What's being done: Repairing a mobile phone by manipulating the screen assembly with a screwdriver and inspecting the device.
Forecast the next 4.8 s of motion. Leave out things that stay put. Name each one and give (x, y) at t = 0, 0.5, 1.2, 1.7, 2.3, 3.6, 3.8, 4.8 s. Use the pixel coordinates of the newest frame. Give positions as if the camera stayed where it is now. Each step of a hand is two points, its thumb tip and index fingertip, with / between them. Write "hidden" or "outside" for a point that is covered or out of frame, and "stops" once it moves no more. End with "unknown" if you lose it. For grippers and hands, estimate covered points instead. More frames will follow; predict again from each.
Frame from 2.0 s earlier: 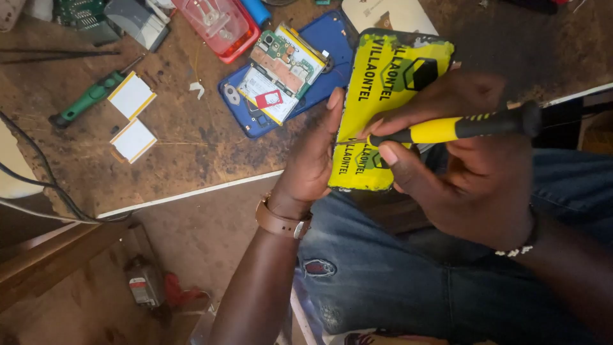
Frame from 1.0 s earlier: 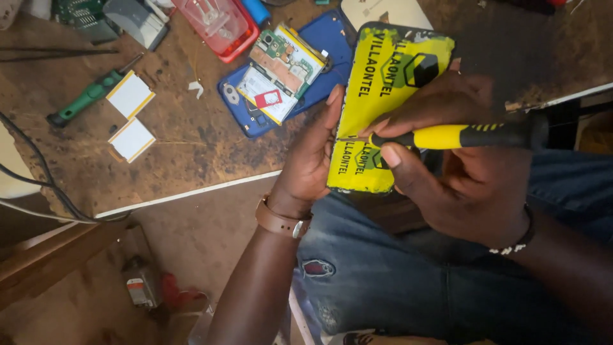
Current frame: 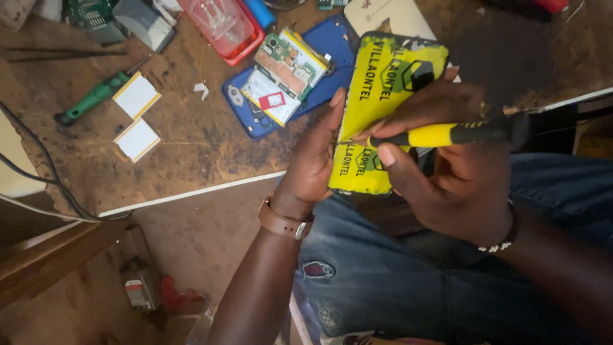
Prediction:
phone frame with yellow VILLAONTEL sticker: (384, 109) (376, 111) (376, 111) (372, 107) (366, 90) (316, 83) (326, 88) (308, 80)
yellow and black screwdriver: (433, 135) (424, 131) (426, 131) (491, 108) (390, 150) (404, 176) (392, 178) (417, 123)
left hand: (337, 100)/(383, 93) (332, 97)/(376, 93) (335, 100)/(377, 91) (320, 89)/(404, 104) (320, 98)/(387, 63) (266, 92)/(345, 63) (283, 103)/(356, 65) (247, 98)/(328, 45)
right hand: (383, 144)/(381, 131) (379, 143)/(378, 133) (380, 143)/(380, 127) (434, 125)/(426, 115) (359, 160)/(365, 141) (374, 173)/(369, 151) (365, 169)/(372, 154) (383, 140)/(381, 144)

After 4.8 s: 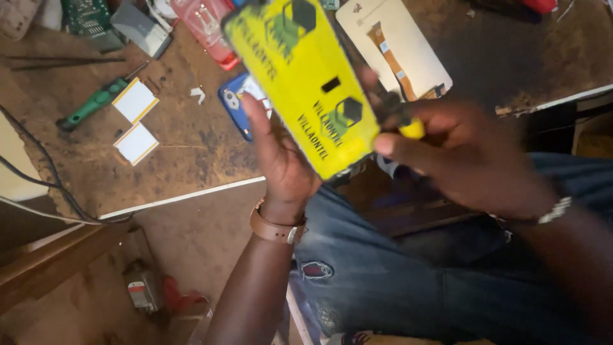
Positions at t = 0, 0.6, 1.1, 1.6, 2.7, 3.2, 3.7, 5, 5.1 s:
phone frame with yellow VILLAONTEL sticker: (306, 87) (299, 116) (290, 113) (303, 105) (304, 104) (304, 106) (302, 104) (306, 108) (307, 108)
yellow and black screwdriver: (412, 128) (393, 147) (502, 130) (427, 195) (452, 199) (456, 198) (447, 201) (428, 199) (428, 199)
left hand: (247, 105)/(325, 54) (257, 126)/(355, 50) (243, 118)/(329, 72) (299, 124)/(359, 92) (296, 120)/(347, 93) (318, 127)/(347, 96) (346, 127)/(351, 95) (307, 108)/(347, 94) (308, 105)/(346, 92)
right hand: (379, 144)/(377, 149) (366, 165)/(357, 168) (475, 151)/(460, 141) (392, 177)/(395, 165) (408, 168)/(410, 163) (412, 167)/(413, 163) (405, 169)/(405, 165) (395, 175)/(396, 163) (396, 172)/(396, 165)

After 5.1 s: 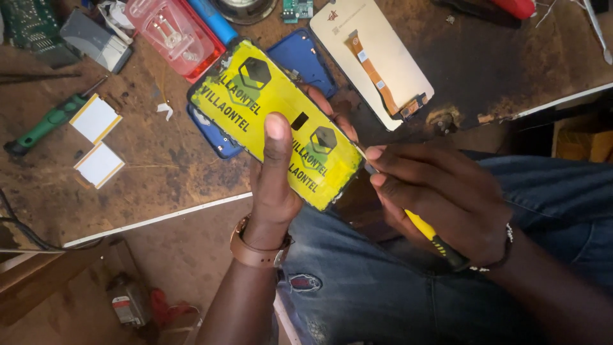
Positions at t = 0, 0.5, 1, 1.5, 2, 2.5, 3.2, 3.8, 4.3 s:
left hand: (276, 125)/(320, 106) (279, 128)/(321, 110) (290, 128)/(332, 114) (278, 127)/(322, 111) (285, 127)/(324, 109) (283, 127)/(321, 110) (279, 125)/(324, 111) (288, 124)/(326, 112) (292, 123)/(325, 112)
right hand: (378, 186)/(377, 180) (372, 182)/(374, 173) (372, 185)/(380, 181) (376, 191)/(379, 183) (370, 183)/(372, 176) (367, 180)/(370, 176) (380, 187)/(379, 178) (369, 180)/(376, 180) (372, 176)/(369, 170)

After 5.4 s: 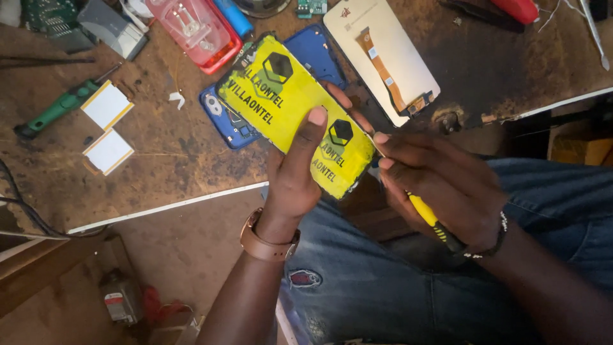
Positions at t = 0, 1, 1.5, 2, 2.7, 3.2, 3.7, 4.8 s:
right hand: (379, 170)/(383, 166) (378, 167)/(385, 170) (366, 165)/(379, 158) (378, 165)/(391, 165) (382, 173)/(383, 163) (377, 168)/(390, 168) (370, 171)/(386, 169) (365, 171)/(382, 164)

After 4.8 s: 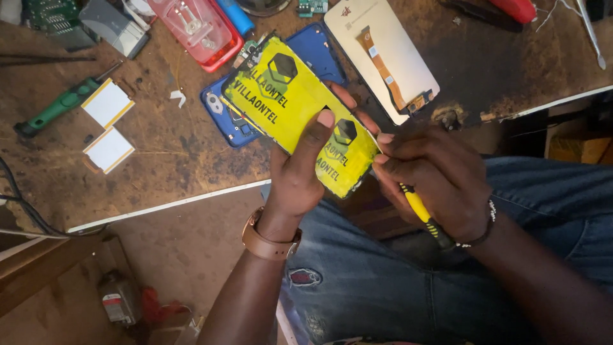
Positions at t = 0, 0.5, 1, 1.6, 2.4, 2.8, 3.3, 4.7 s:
phone frame with yellow VILLAONTEL sticker: (301, 116) (303, 117) (301, 115) (305, 118) (315, 121) (318, 120) (320, 120) (344, 149)
yellow and black screwdriver: (411, 197) (409, 193) (411, 194) (411, 193) (408, 188) (418, 199) (473, 186) (497, 105)
left hand: (332, 120)/(347, 98) (336, 122)/(346, 99) (329, 117)/(354, 98) (338, 123)/(349, 99) (348, 125)/(363, 108) (349, 127)/(366, 109) (339, 137)/(363, 110) (325, 115)/(371, 63)
right hand: (366, 169)/(383, 162) (367, 165)/(380, 158) (368, 171)/(385, 162) (365, 164)/(381, 159) (367, 164)/(379, 152) (372, 174)/(384, 163) (438, 158)/(424, 141) (441, 114)/(429, 96)

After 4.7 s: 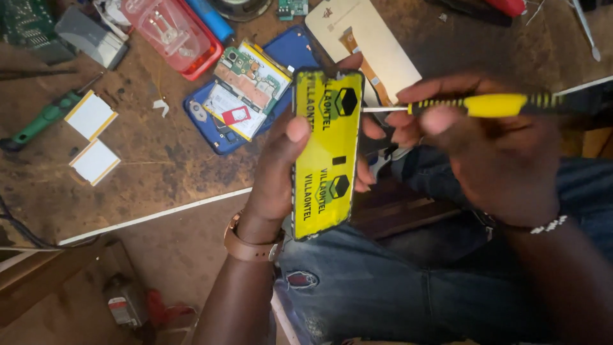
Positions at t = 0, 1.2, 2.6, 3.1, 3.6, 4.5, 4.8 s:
phone frame with yellow VILLAONTEL sticker: (327, 155) (333, 160) (336, 172) (336, 168) (336, 170) (333, 176) (335, 176)
yellow and black screwdriver: (482, 106) (480, 114) (423, 159) (440, 125) (454, 117) (436, 143) (430, 159)
left hand: (301, 125)/(354, 65) (313, 139)/(360, 126) (319, 144)/(361, 127) (321, 142)/(367, 127) (321, 144)/(366, 124) (319, 146)/(361, 137) (319, 146)/(365, 139)
right hand: (424, 116)/(414, 97) (389, 140)/(396, 123) (368, 170)/(367, 162) (378, 157)/(377, 146) (384, 147)/(384, 137) (377, 169)/(371, 153) (372, 177)/(366, 170)

